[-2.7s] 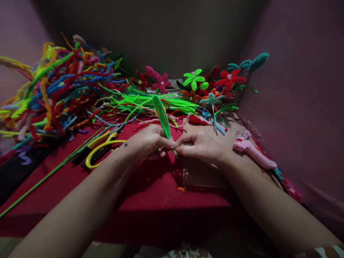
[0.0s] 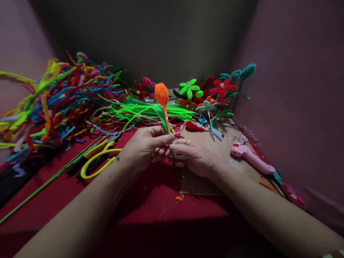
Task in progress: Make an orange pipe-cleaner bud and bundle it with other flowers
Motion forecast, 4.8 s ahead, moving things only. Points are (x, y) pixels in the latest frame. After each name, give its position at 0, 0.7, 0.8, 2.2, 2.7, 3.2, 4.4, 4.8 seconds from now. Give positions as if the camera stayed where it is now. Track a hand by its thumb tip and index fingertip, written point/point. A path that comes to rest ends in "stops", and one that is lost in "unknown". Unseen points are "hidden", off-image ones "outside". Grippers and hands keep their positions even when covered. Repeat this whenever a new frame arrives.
orange pipe-cleaner bud with green leaf: (166, 116) (167, 125) (168, 125) (166, 137) stops
scissors with yellow and red handles: (102, 159) (102, 159) (102, 159) hidden hidden (137, 207) (143, 205) (149, 203)
left hand: (175, 136)/(172, 136) (172, 138)/(170, 144) (173, 137)/(176, 136) unknown
right hand: (171, 146)/(168, 156) (169, 153)/(166, 161) (169, 152)/(166, 158) (169, 146)/(167, 154) (170, 148)/(168, 153) (166, 148)/(166, 155) (165, 151)/(163, 156) (165, 157)/(164, 164)

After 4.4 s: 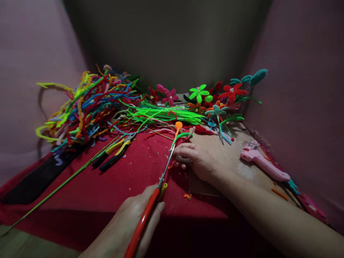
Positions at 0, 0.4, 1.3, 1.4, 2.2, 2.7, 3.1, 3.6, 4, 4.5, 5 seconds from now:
orange pipe-cleaner bud with green leaf: (177, 135) (176, 136) (171, 142) (171, 142) (177, 134) (176, 136) (172, 139) (176, 136) (181, 116) (187, 111) (183, 114)
scissors with yellow and red handles: (156, 195) (160, 196) (133, 168) (131, 167) (131, 146) stops
small white tape roll: (183, 159) (185, 157) (189, 153) (189, 154) hidden hidden hidden hidden hidden hidden hidden
right hand: (175, 151)/(173, 155) (175, 156)/(174, 162) (182, 146)/(177, 149) (182, 146)/(177, 149) (182, 140)/(179, 154) (190, 143)/(188, 129) (187, 141)/(185, 145) (194, 150)/(194, 153) (188, 142)/(186, 148) (189, 140)/(186, 149) (184, 141)/(182, 148)

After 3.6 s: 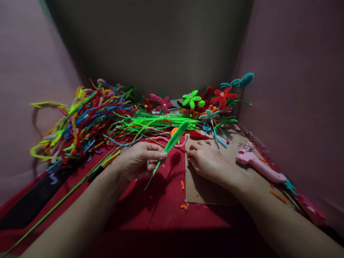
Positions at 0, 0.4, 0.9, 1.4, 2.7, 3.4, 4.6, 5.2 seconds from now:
orange pipe-cleaner bud with green leaf: (169, 146) (172, 126) (178, 121) (174, 124) (191, 118) (190, 122) (191, 119) (179, 131)
left hand: (168, 155)/(161, 159) (179, 136)/(170, 141) (185, 136)/(179, 141) (178, 139)/(172, 135) (158, 124)/(162, 122) (163, 133)/(160, 148) (166, 134)/(168, 131) (183, 133)/(180, 143)
right hand: (190, 157)/(190, 160) (181, 151)/(180, 157) (181, 150)/(179, 159) (177, 150)/(176, 158) (193, 134)/(189, 144) (191, 137)/(187, 145) (191, 135)/(188, 147) (185, 147)/(182, 152)

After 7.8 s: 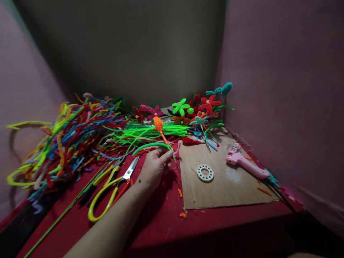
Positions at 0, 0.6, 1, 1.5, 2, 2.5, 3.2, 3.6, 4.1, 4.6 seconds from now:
orange pipe-cleaner bud with green leaf: (163, 138) (156, 141) (154, 138) (164, 142) stops
light blue pipe-cleaner flower with leaf: (200, 125) (200, 124) (200, 121) (192, 118) (180, 116) (169, 134) (192, 137) (197, 136) (189, 130) (186, 127)
left hand: (176, 151)/(171, 156) (168, 149)/(166, 155) (167, 152)/(163, 154) (156, 143)/(153, 139) (175, 149)/(175, 145) (175, 151)/(175, 155) (183, 158)/(185, 168) (184, 160)/(183, 172) (181, 154)/(182, 164) (186, 156)/(187, 159)

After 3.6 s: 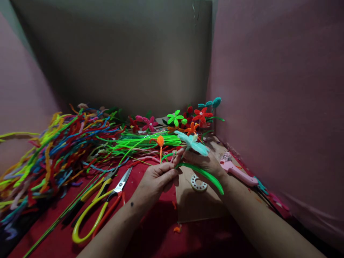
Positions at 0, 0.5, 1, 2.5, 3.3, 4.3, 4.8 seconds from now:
light blue pipe-cleaner flower with leaf: (189, 148) (182, 142) (179, 140) (170, 134) hidden (166, 144) (166, 144)
left hand: (179, 171)/(177, 183) (176, 165)/(176, 175) (180, 166)/(181, 169) (171, 158)/(174, 161) unknown
right hand: (184, 153)/(179, 153) (178, 167)/(174, 156) (174, 157)/(171, 163) (186, 149)/(184, 150) (201, 147)/(199, 148) (184, 155)/(182, 155) (186, 156)/(182, 160)

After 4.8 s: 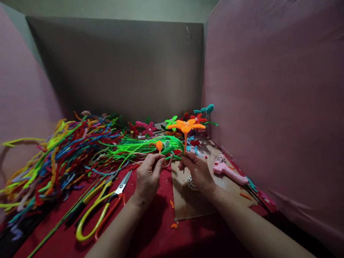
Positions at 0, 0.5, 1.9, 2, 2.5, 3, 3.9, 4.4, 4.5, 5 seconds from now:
light blue pipe-cleaner flower with leaf: (167, 146) hidden hidden hidden hidden hidden (166, 147) (162, 135) (162, 135) (180, 146)
orange pipe-cleaner flower with leaf: (186, 132) (187, 134) (202, 128) (204, 129) (193, 138) (196, 140) (195, 139) (205, 142) (205, 143) (203, 144)
left hand: (164, 159)/(165, 159) (185, 152)/(185, 152) (193, 149)/(196, 142) (185, 148)/(186, 136) (179, 149)/(178, 155) (188, 150)/(180, 155) (157, 161)/(155, 165) (169, 156)/(165, 162) (172, 159)/(168, 165) (182, 166)/(175, 176)
right hand: (182, 157)/(178, 161) (181, 159)/(179, 167) (186, 157)/(182, 161) (186, 154)/(183, 158) (179, 159)/(176, 162) (181, 161)/(179, 168) (184, 156)/(185, 161) (181, 159)/(179, 164) (181, 160)/(180, 166) (180, 164)/(185, 170)

